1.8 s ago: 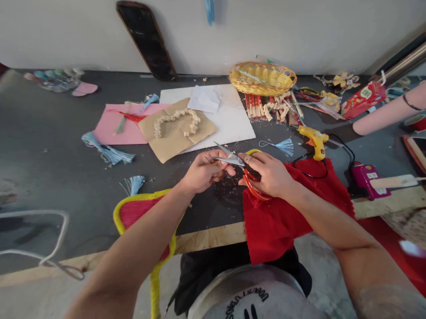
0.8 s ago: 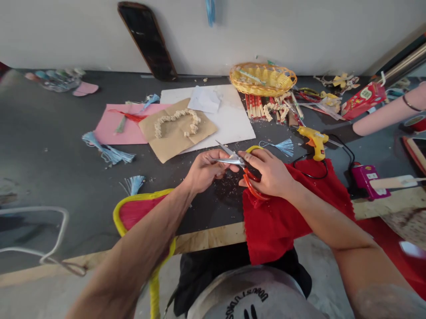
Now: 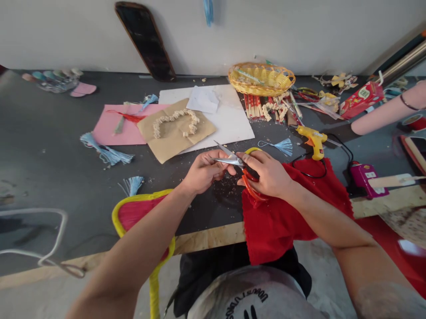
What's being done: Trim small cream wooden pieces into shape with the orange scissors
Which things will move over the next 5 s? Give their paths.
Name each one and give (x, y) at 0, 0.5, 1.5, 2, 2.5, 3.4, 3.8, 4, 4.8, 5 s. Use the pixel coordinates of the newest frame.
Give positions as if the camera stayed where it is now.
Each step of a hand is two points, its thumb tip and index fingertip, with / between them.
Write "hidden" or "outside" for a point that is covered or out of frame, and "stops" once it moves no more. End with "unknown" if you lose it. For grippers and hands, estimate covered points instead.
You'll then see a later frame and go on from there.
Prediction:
right hand: (238, 183)/(236, 155) (239, 184)/(234, 154) (238, 183)/(235, 151) (238, 181)/(237, 153) (237, 176)/(246, 154) (236, 181)/(247, 153) (236, 181)/(246, 154) (236, 180)/(246, 154) (236, 182)/(245, 159) (236, 180)/(245, 162)

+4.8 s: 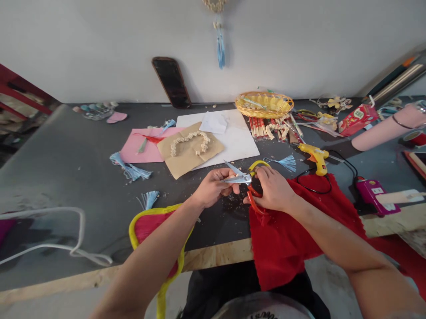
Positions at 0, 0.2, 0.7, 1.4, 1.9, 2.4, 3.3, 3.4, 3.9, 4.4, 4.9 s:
left hand: (239, 183)/(233, 185) (239, 182)/(233, 184) (240, 174)/(236, 174) (240, 182)/(235, 180) (240, 181)/(237, 183) (240, 185)/(236, 183) (240, 181)/(236, 182) (239, 179)/(236, 180) (239, 184)/(237, 181) (240, 182)/(235, 181) (240, 180)/(236, 181)

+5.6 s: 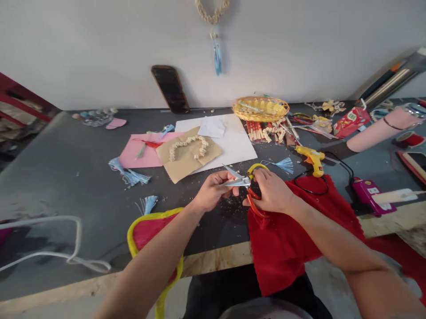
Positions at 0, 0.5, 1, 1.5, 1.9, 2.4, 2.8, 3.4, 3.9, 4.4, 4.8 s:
left hand: (238, 186)/(234, 187) (237, 181)/(234, 186) (238, 183)/(234, 186) (237, 179)/(232, 184) stops
right hand: (243, 199)/(251, 180) (243, 198)/(251, 184) (243, 196)/(252, 179) (242, 195)/(250, 182) (241, 199)/(251, 184) (245, 198)/(253, 183) (244, 200)/(255, 185) (244, 196)/(254, 183) (246, 194)/(253, 180) (244, 195)/(253, 181) (245, 201)/(257, 189)

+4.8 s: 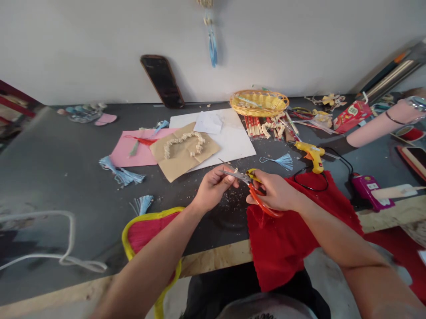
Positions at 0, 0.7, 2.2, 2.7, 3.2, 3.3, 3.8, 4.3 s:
orange and yellow handled scissors: (248, 181) (248, 176) (271, 148) (269, 150) (269, 151) (263, 157) (250, 171) (249, 173)
small cream wooden stick: (234, 173) (234, 173) (229, 170) (232, 169) (236, 168) (232, 168) (221, 165) (220, 164)
left hand: (236, 176)/(235, 181) (237, 176)/(234, 175) (235, 174)/(232, 173) (253, 167)/(250, 167) (240, 160)/(235, 167) (237, 165)/(231, 171) (229, 169)/(225, 169) (230, 173)/(226, 170)
right hand: (245, 200)/(257, 188) (245, 191)/(253, 171) (269, 161)/(275, 157) (264, 160)/(274, 160) (262, 164)/(272, 161) (257, 171)/(267, 164) (248, 186)/(254, 169) (248, 186)/(253, 169)

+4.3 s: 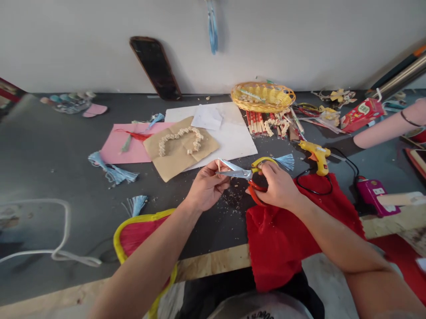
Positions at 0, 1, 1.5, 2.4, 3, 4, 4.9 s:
orange and yellow handled scissors: (250, 175) (249, 175) (249, 176) (258, 165) (262, 162) (251, 175) (249, 175)
small cream wooden stick: (219, 166) (218, 168) (217, 167) (219, 168) (218, 165) (227, 172) (229, 173)
left hand: (230, 176)/(225, 171) (231, 178)/(221, 174) (231, 176)/(222, 174) (235, 173)/(228, 172) (221, 161)/(226, 163) (234, 174)/(233, 174) (236, 174)/(233, 174)
right hand: (248, 188)/(254, 170) (247, 190)/(254, 170) (247, 190)/(255, 170) (253, 180)/(261, 166) (255, 178)/(267, 170) (247, 192)/(257, 179) (244, 194)/(254, 174)

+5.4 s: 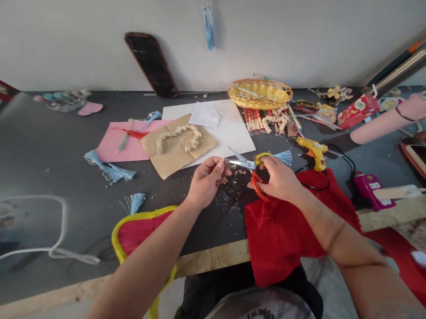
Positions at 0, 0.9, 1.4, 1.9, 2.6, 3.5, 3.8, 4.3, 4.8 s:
orange and yellow handled scissors: (252, 166) (268, 155) stops
small cream wooden stick: (222, 162) (203, 153) (203, 153) (211, 154) (214, 156) (229, 171) (229, 171) (239, 173) (239, 174)
left hand: (227, 163)/(226, 166) (208, 153)/(206, 155) (207, 153)/(206, 155) (215, 156)/(215, 157) (217, 157)/(218, 157) (243, 176)/(240, 182) (243, 176)/(240, 181) (241, 172)/(240, 175) (243, 176)/(241, 179)
right hand: (249, 183)/(258, 167) (266, 171)/(278, 163) (239, 185)/(235, 178) (254, 164)/(250, 166) (249, 168)/(248, 171) (249, 174)/(243, 170) (244, 177)/(242, 176) (247, 170)/(244, 172) (244, 174)/(242, 174)

